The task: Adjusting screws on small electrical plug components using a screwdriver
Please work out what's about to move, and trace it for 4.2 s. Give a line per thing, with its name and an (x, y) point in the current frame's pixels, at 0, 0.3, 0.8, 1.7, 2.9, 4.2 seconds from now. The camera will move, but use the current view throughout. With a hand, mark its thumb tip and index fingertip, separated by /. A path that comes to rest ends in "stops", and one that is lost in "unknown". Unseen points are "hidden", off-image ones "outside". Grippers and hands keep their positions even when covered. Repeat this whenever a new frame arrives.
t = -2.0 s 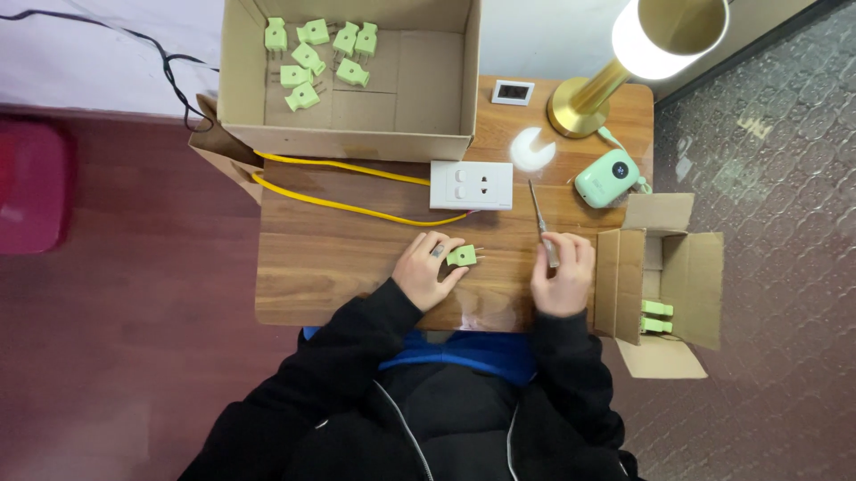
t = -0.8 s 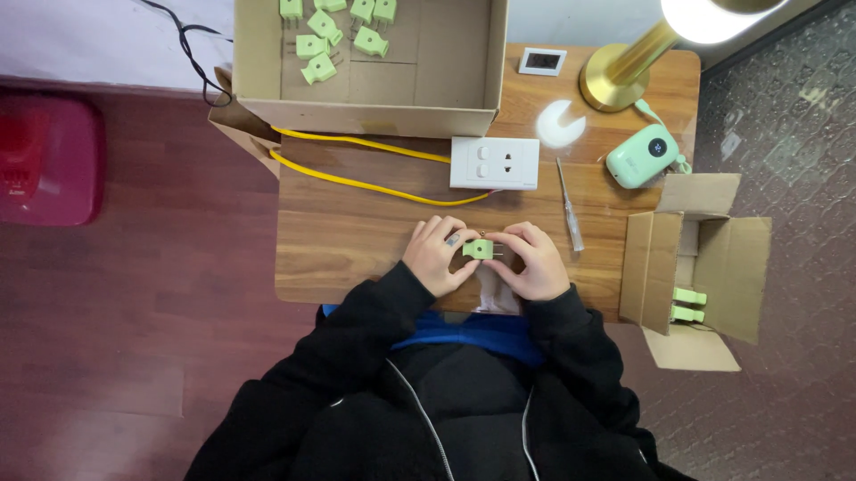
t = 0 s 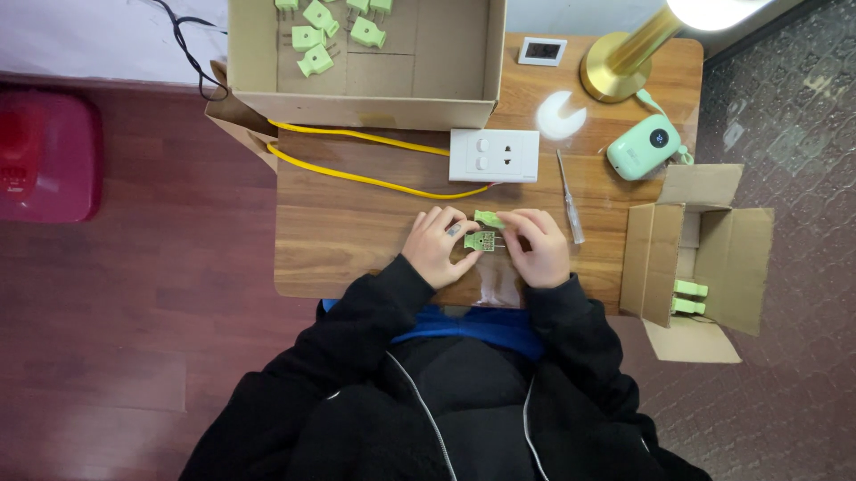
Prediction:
green plug cover: (490, 219) (489, 218) (515, 212) (527, 205) stops
metal plug prong: (499, 237) (499, 237) (499, 236) (498, 236) (512, 218) (513, 219)
metal plug prong: (499, 247) (499, 248) (500, 247) (498, 247) (498, 246) (503, 229)
right hand: (506, 227)/(500, 215) (506, 226)/(498, 219) (522, 221)/(520, 206) (501, 233)/(498, 231) (520, 221)/(521, 222) (509, 236)/(511, 235)

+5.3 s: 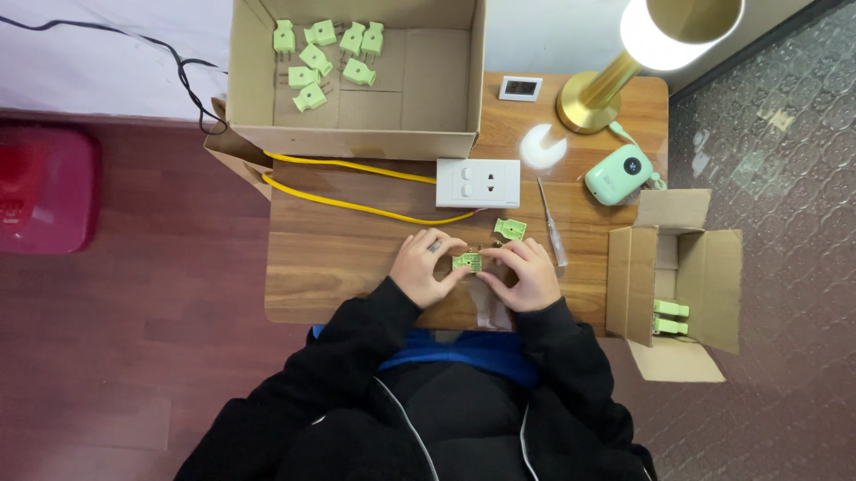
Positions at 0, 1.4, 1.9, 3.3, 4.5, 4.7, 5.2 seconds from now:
yellow cable: (348, 207) (336, 223) stops
metal plug prong: hidden hidden hidden (492, 251) (482, 269) stops
left hand: (468, 269)/(466, 246) (443, 263)/(445, 259) stops
right hand: (479, 271)/(482, 255) (480, 272)/(481, 254) (480, 272)/(481, 254) (499, 257)/(499, 254) (498, 268)/(488, 274) (499, 269)/(487, 274) (490, 273)/(489, 278)

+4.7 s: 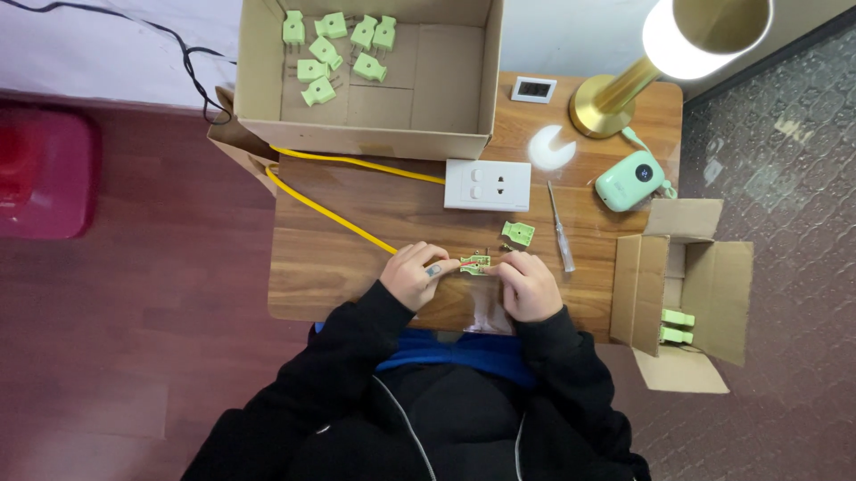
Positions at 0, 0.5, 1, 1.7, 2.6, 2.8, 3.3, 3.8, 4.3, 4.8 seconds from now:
metal plug prong: (508, 247) (508, 247) (508, 247) (508, 247) (491, 256) stops
right hand: (505, 271)/(493, 275) (496, 274)/(495, 279) (497, 272)/(491, 273) (486, 272)/(489, 263) (496, 255)/(496, 258) (503, 257)/(496, 263) (503, 258)/(501, 269) (486, 259)/(494, 264) (512, 243)/(517, 227) (522, 236)/(522, 228)

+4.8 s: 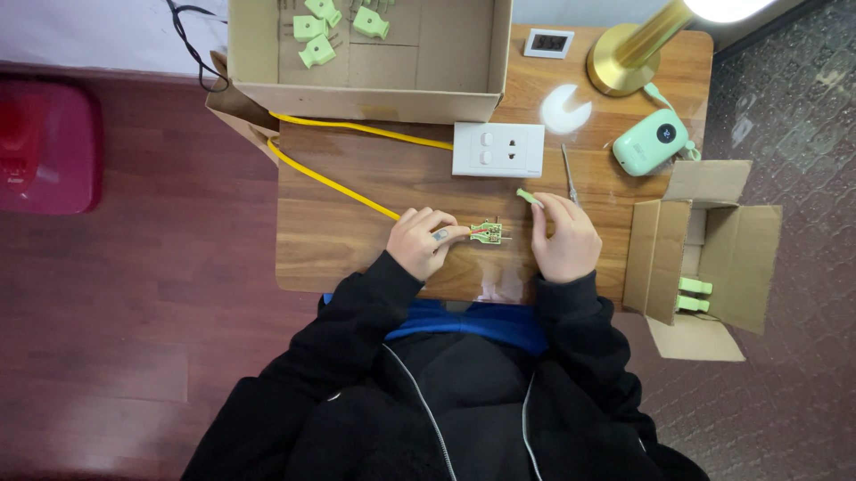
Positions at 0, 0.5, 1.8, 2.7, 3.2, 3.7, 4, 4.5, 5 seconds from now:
green plug cover: (527, 196) (523, 208) (488, 232) (486, 241) (492, 236) (490, 240) (493, 244) (487, 244) (486, 242)
left hand: (459, 232)/(466, 231) (463, 233)/(464, 232) (465, 233)/(466, 232) (481, 247)/(486, 230) (484, 239)/(486, 235) (487, 252)/(486, 248) (491, 253)/(484, 242) (487, 221)/(479, 221) (481, 227)/(476, 218)
right hand: (534, 205)/(534, 197) (532, 213)/(532, 199) (493, 245)/(491, 224) (488, 249)/(495, 244) (499, 242)/(503, 239) (491, 249)/(494, 231) stops

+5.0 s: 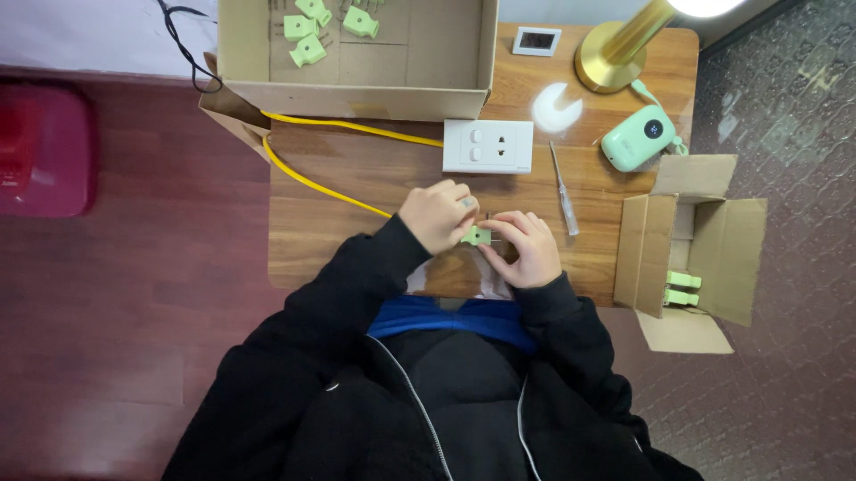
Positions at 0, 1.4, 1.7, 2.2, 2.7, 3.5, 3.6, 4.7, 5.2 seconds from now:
green plug base: (476, 237) (481, 237) (480, 237) (480, 237) (478, 238) (474, 218) (474, 212) stops
green plug cover: (476, 237) (481, 237) (480, 237) (480, 237) (478, 238) (475, 219) (474, 212) stops
left hand: (472, 222)/(467, 213) (471, 247)/(468, 238) (474, 244)/(469, 241) (470, 238)/(470, 235) (466, 242)/(471, 236) (473, 229)/(471, 218) (473, 224)/(468, 214) (478, 216)/(476, 206) (477, 219)/(476, 208)
right hand: (478, 244)/(480, 225) (479, 246)/(480, 226) (479, 245)/(479, 226) (479, 244)/(480, 225) (480, 245)/(480, 227) (498, 218)/(495, 201) (499, 214)/(494, 207) (487, 213)/(488, 210) (484, 209)/(492, 212)

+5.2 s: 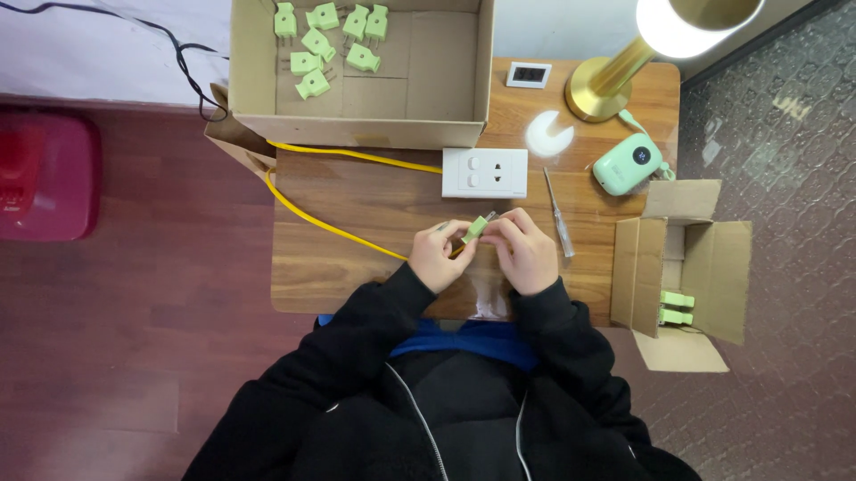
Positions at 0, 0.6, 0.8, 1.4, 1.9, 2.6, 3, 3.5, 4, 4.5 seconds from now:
clear-handled screwdriver: (558, 214) (558, 214) (559, 215) (582, 223) (518, 251) (515, 250) stops
right hand: (482, 232)/(490, 235) (505, 228)/(510, 227) (557, 226)/(572, 220) (584, 228)/(592, 230) (527, 260)/(530, 259) (523, 256)/(522, 259) (517, 250)/(522, 246) (526, 259)/(528, 251) (523, 257)/(523, 233) (523, 254)/(517, 237)

